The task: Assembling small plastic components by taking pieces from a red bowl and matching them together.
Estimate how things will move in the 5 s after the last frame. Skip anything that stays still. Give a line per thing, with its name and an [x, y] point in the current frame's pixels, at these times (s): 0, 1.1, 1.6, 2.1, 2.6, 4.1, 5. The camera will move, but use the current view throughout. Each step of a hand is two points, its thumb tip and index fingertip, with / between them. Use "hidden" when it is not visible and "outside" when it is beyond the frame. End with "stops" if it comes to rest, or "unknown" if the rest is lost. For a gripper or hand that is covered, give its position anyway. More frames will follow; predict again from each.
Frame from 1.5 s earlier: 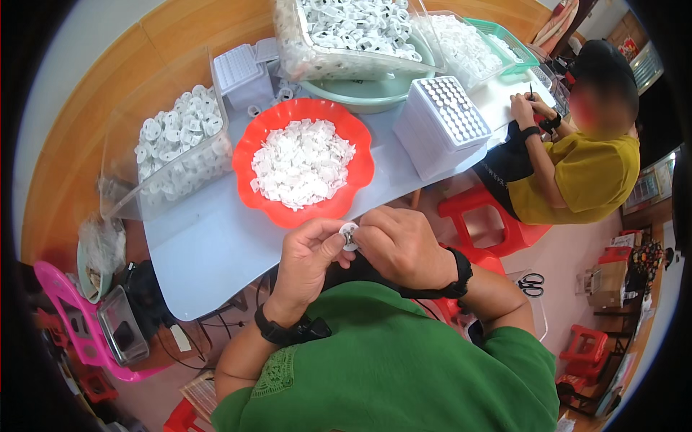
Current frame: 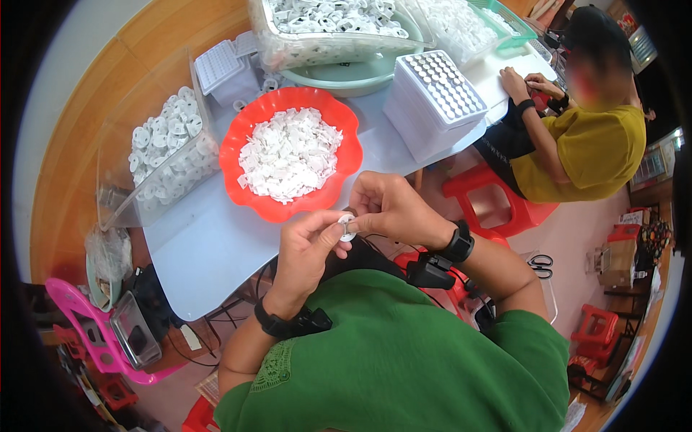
round white plastic housing: [346, 227] [318, 229] [316, 233] [317, 236] [265, 231] [270, 233] [279, 206]
left hand: [338, 222]/[349, 215] [312, 229]/[322, 218] [334, 237]/[335, 225] [325, 242]/[326, 230] [251, 230]/[267, 220] [254, 233]/[270, 224] [261, 207]/[279, 190]
right hand: [351, 225]/[357, 214] [333, 237]/[332, 228] [338, 240]/[345, 239] [328, 253]/[332, 244] [325, 167]/[327, 163] [315, 176]/[316, 174] [284, 184]/[282, 184]

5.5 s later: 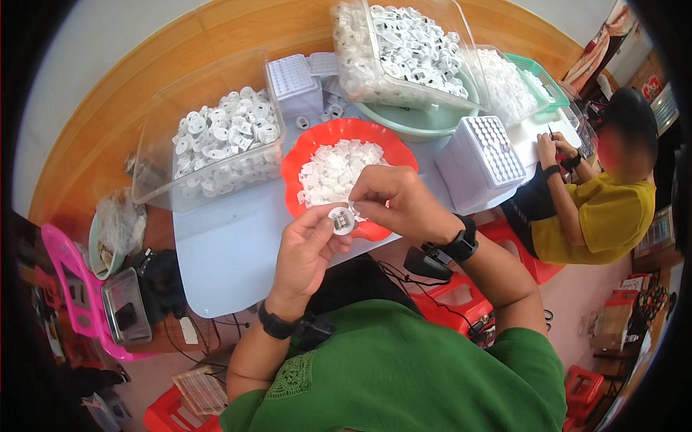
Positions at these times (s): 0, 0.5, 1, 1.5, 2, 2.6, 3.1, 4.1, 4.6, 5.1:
round white plastic housing: [341, 220] [343, 231] [349, 238] [352, 236] [352, 236] [350, 239] [349, 242] [363, 237] hidden hidden
small white plastic cover: [355, 211] [346, 230] [349, 236] [352, 235] [353, 235] [350, 236] [350, 240] [363, 236] hidden hidden
left hand: [329, 219]/[343, 210] [330, 231]/[343, 219] [337, 234]/[350, 223] [340, 231]/[353, 221] [339, 230]/[353, 221] [345, 241]/[351, 221] [343, 239]/[352, 224] [357, 252]/[354, 219] [191, 129]/[203, 123] [274, 205]/[292, 197]
right hand: [358, 211]/[359, 204] [356, 234]/[353, 230] [359, 236]/[356, 233] [364, 235]/[362, 230] [364, 237]/[362, 233] [357, 242]/[364, 234] [359, 243]/[364, 242] [378, 230]/[371, 223] [410, 172]/[408, 167] [441, 75]/[439, 77]

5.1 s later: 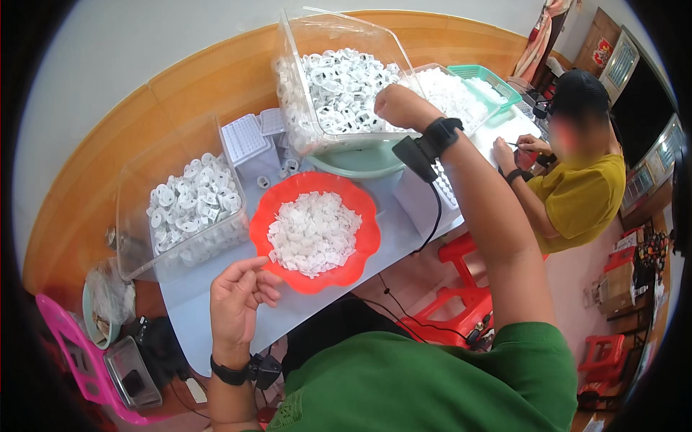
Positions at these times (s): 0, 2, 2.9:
left hand: [248, 271]/[264, 260] [333, 276]/[347, 266] [344, 277]/[358, 265]
right hand: [385, 112]/[383, 113] [450, 169]/[445, 166] [404, 261]/[407, 254]

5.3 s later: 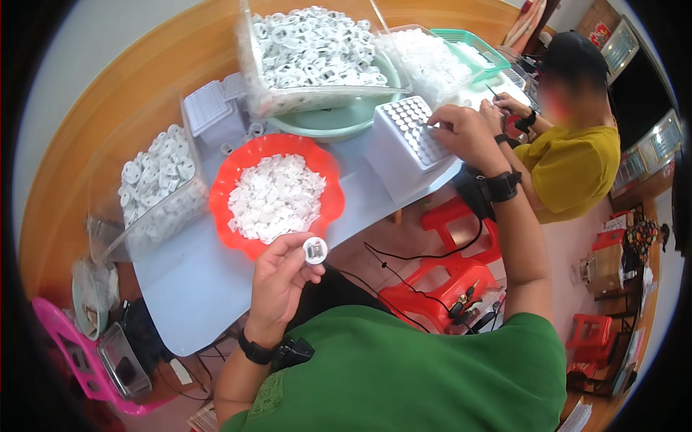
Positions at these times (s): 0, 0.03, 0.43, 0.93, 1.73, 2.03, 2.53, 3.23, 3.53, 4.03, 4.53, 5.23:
round white plastic housing: [315, 249] [314, 251] [312, 253] [319, 259] [324, 268] [324, 265] [316, 260] [323, 263] [327, 263] [302, 264] [301, 272] [298, 272]
left hand: [298, 250]/[310, 237] [298, 250]/[309, 237] [296, 252]/[309, 240] [307, 262]/[317, 248] [315, 269]/[325, 259] [315, 266]/[324, 256] [304, 260]/[315, 249] [314, 261]/[323, 252] [313, 263]/[324, 253] [292, 268]/[299, 251] [306, 282]/[302, 262] [312, 278]/[309, 263]
right hand: [435, 132]/[430, 129] [436, 132]/[431, 127] [442, 141]/[442, 136] [336, 259]/[340, 256] [338, 271]/[342, 267] [336, 263]/[343, 259] [329, 261]/[334, 258] [333, 265]/[339, 257] [334, 262]/[333, 251] [317, 267]/[319, 259] [319, 278]/[313, 275] [325, 276]/[318, 269]

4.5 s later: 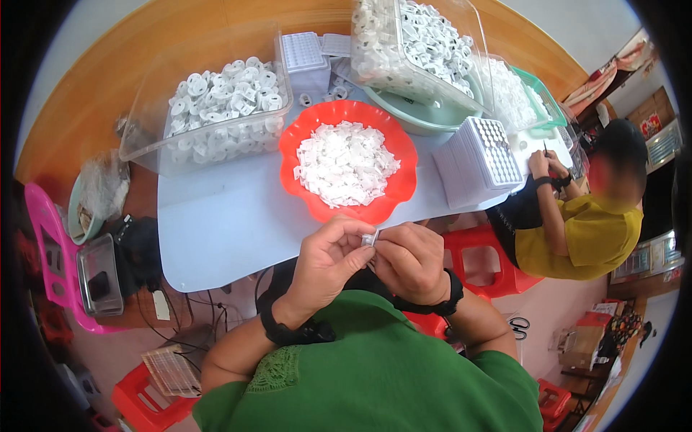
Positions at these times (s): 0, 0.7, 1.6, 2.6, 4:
round white plastic housing: [369, 239] [362, 239] [300, 218] [334, 228] [346, 232]
small white plastic cover: hidden hidden hidden [374, 201] [348, 230]
left hand: [370, 250]/[373, 229] [374, 248]/[375, 234] [281, 217]/[296, 208] [318, 224]/[331, 217] [331, 230]/[347, 218]
right hand: [380, 250]/[382, 244] [384, 251]/[386, 241] [370, 190]/[369, 189] [381, 199]/[377, 190] [364, 239]/[356, 233]

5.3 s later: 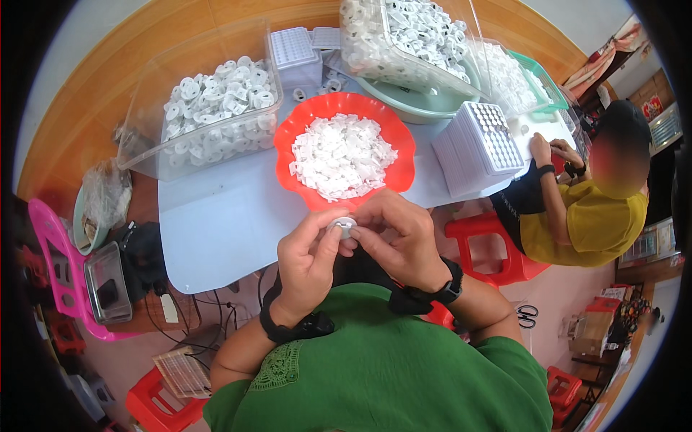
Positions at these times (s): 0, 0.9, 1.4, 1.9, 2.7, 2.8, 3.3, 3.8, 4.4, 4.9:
round white plastic housing: [344, 226] [314, 220] hidden hidden hidden hidden hidden hidden hidden hidden
small white plastic cover: [344, 224] [314, 219] hidden hidden hidden hidden hidden hidden hidden hidden
round white plastic housing: hidden hidden hidden hidden hidden [415, 15] [382, 166] [366, 219] [362, 213] [368, 205]
left hand: [339, 227]/[348, 213] [310, 217]/[321, 206] [225, 145]/[236, 111] [286, 211]/[297, 195] [293, 220]/[303, 208] [292, 221]/[302, 209] [324, 194]/[345, 178] [345, 200]/[368, 197] [347, 202]/[364, 192] [352, 195]/[370, 190]
right hand: [358, 229]/[364, 221] [374, 220]/[375, 221] [387, 171]/[388, 169] [413, 40]/[413, 40] [406, 35]/[404, 29] [418, 24]/[415, 17] [407, 164]/[409, 151] [385, 220]/[384, 210] [493, 127]/[491, 126] [493, 134]/[492, 131]

